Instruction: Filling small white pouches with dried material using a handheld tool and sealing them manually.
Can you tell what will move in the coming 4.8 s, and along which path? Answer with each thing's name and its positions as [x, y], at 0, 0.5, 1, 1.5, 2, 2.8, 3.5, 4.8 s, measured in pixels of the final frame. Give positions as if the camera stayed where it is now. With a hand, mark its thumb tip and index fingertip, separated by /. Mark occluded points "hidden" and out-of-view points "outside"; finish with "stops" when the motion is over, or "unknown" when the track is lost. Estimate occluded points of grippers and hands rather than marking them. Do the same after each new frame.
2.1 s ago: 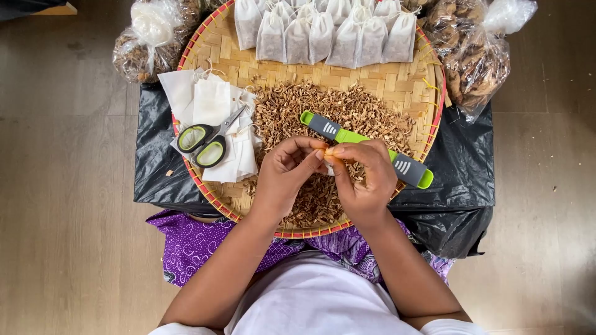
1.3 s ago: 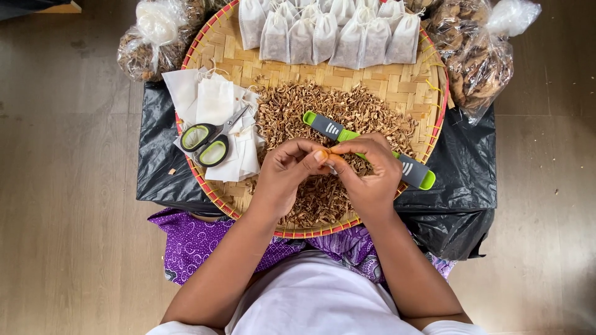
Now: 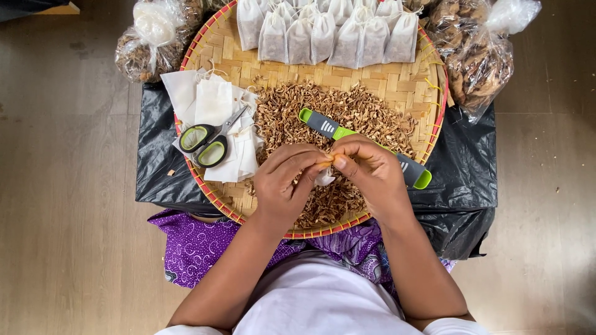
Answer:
small white drawstring pouch: [324, 177] [322, 177] [325, 177] [329, 173] [334, 173] [335, 184] [327, 171] [319, 148]
left hand: [323, 161]/[327, 156] [322, 158]/[323, 152] [326, 161]/[323, 152] [320, 160]/[322, 153] [325, 162]/[326, 156] [323, 159]/[323, 158] [315, 159]/[322, 157] [323, 154]/[317, 129]
right hand: [337, 160]/[332, 161] [338, 155]/[334, 156] [340, 158]/[334, 166] [337, 158]/[331, 164] [337, 160]/[333, 167] [340, 165]/[337, 154] [344, 162]/[339, 164] [340, 153]/[339, 137]

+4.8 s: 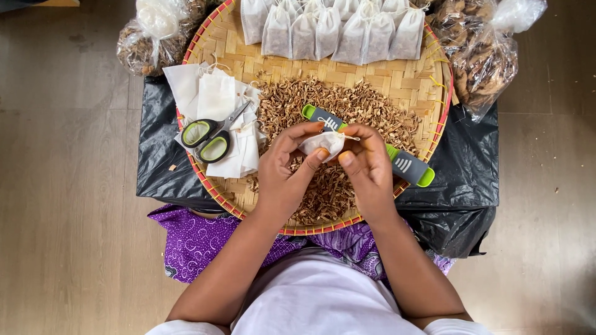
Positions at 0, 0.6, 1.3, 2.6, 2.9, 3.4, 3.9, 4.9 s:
small white drawstring pouch: [322, 145] [333, 143] [331, 141] [265, 41] [240, 23] stops
small white drawstring pouch: [216, 98] [216, 98] [216, 98] [216, 98] [216, 98] [216, 98] [220, 74] [316, 157]
left hand: [326, 151]/[319, 126] [329, 154]/[323, 137] [323, 150]/[320, 139] [284, 152]/[263, 119] [283, 153]/[266, 119] [274, 137]/[240, 101] [265, 132]/[232, 108] [327, 150]/[322, 148]
right hand: [343, 150]/[341, 135] [343, 153]/[343, 140] [337, 152]/[335, 143] [276, 53]/[280, 48] [256, 34]/[257, 28] [235, 77]/[237, 71] [252, 56]/[249, 53] [345, 151]/[344, 155]

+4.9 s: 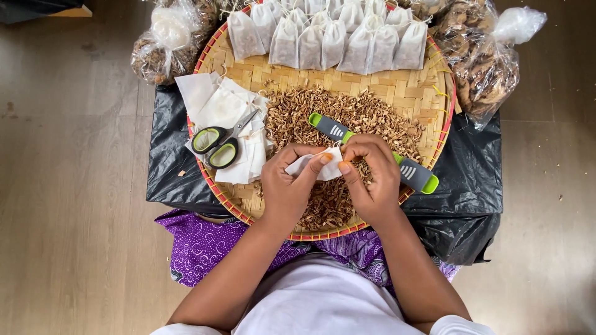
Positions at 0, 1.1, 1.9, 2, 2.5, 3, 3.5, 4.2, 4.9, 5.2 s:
small white drawstring pouch: [317, 165] [315, 170] [319, 164] [317, 164] [334, 158] [334, 149] [335, 157] [298, 154] stops
green and grey measuring scoop: [373, 153] [373, 153] [373, 153] [373, 153] [373, 153] [373, 153] [373, 153] [371, 153] [402, 153] [388, 159]
left hand: [327, 157]/[322, 155] [333, 163]/[332, 153] [321, 158]/[325, 156] [318, 157]/[323, 156] [317, 161]/[313, 160] [320, 153]/[312, 121] [334, 169]/[344, 132] [299, 159]/[304, 127] [305, 161]/[300, 130] [304, 162]/[300, 131]
right hand: [344, 158]/[344, 163] [344, 157]/[343, 158] [331, 167]/[337, 170] [328, 168]/[334, 169] [349, 161]/[350, 161] [349, 161]/[353, 164] [333, 161]/[344, 158] [352, 166]/[360, 132] [390, 162]/[370, 141] [379, 171]/[359, 151]

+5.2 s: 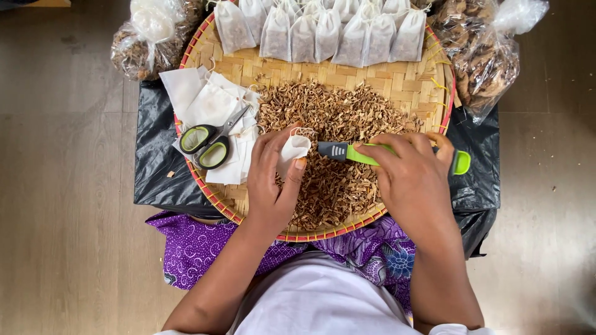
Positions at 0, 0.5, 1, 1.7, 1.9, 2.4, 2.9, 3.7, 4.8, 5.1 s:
small white drawstring pouch: [293, 154] [295, 155] [303, 159] [304, 161] [303, 160] [300, 160] [298, 160] [302, 161] [324, 170] [324, 173]
green and grey measuring scoop: [388, 155] [407, 159] [408, 161] [423, 157] [422, 158] [421, 160] [419, 161] [372, 146] stops
left hand: [302, 160]/[297, 128] [302, 161]/[299, 128] [313, 168]/[309, 129] [316, 168]/[310, 129] [317, 169]/[307, 128] [314, 168]/[302, 128] [313, 168]/[299, 127] [314, 172]/[304, 132] [312, 168]/[315, 164] [317, 172]/[318, 169]
right hand: [379, 168]/[359, 147] [400, 174]/[390, 148] [401, 176]/[383, 157] [400, 163]/[377, 151] [394, 159]/[375, 152] [386, 148]/[377, 158] [387, 150]/[380, 162] [349, 154]/[356, 132] [338, 177]/[341, 174] [335, 177]/[337, 174]

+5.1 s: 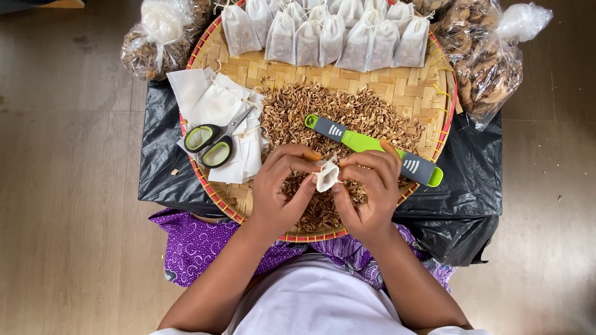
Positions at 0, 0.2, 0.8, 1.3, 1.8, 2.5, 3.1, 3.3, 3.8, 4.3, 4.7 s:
left hand: [319, 175]/[320, 172] [313, 174]/[317, 163] [308, 166]/[316, 163] [312, 165]/[318, 164] [313, 167]/[319, 165] [311, 167]/[319, 165] [322, 174]/[329, 176] [321, 173]/[326, 175] [318, 172]/[326, 174] [299, 166]/[309, 162] [299, 165]/[309, 160]
right hand: [336, 180]/[338, 177] [335, 178]/[339, 175] [331, 186]/[346, 172] [323, 190]/[329, 176] [321, 189]/[328, 176] [325, 192]/[329, 176] [342, 181]/[327, 172] [334, 181]/[325, 172] [330, 187]/[334, 176] [341, 177]/[342, 178] [337, 173]/[336, 169]

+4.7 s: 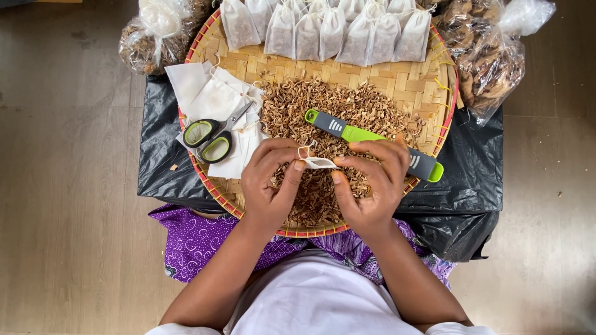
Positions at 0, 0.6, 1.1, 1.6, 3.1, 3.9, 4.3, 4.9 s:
small white drawstring pouch: [319, 163] [323, 176] [288, 159] [290, 158] [300, 155] [316, 164] [310, 168] [307, 168]
green and grey measuring scoop: [373, 144] [373, 144] [373, 145] [392, 159] [404, 157] [417, 161] [418, 166] [442, 172]
left hand: [299, 161]/[309, 157] [319, 177]/[321, 173] [282, 166]/[284, 162] [286, 164]/[286, 160] [298, 165]/[292, 159] [312, 170]/[308, 164] [312, 169]/[306, 164] [308, 167]/[304, 163]
right hand: [337, 170]/[336, 165] [338, 169]/[335, 169] [368, 156]/[368, 135] [390, 170]/[382, 145] [404, 171]/[390, 145] [411, 174]/[407, 149] [415, 178]/[405, 158] [418, 159]/[396, 166]

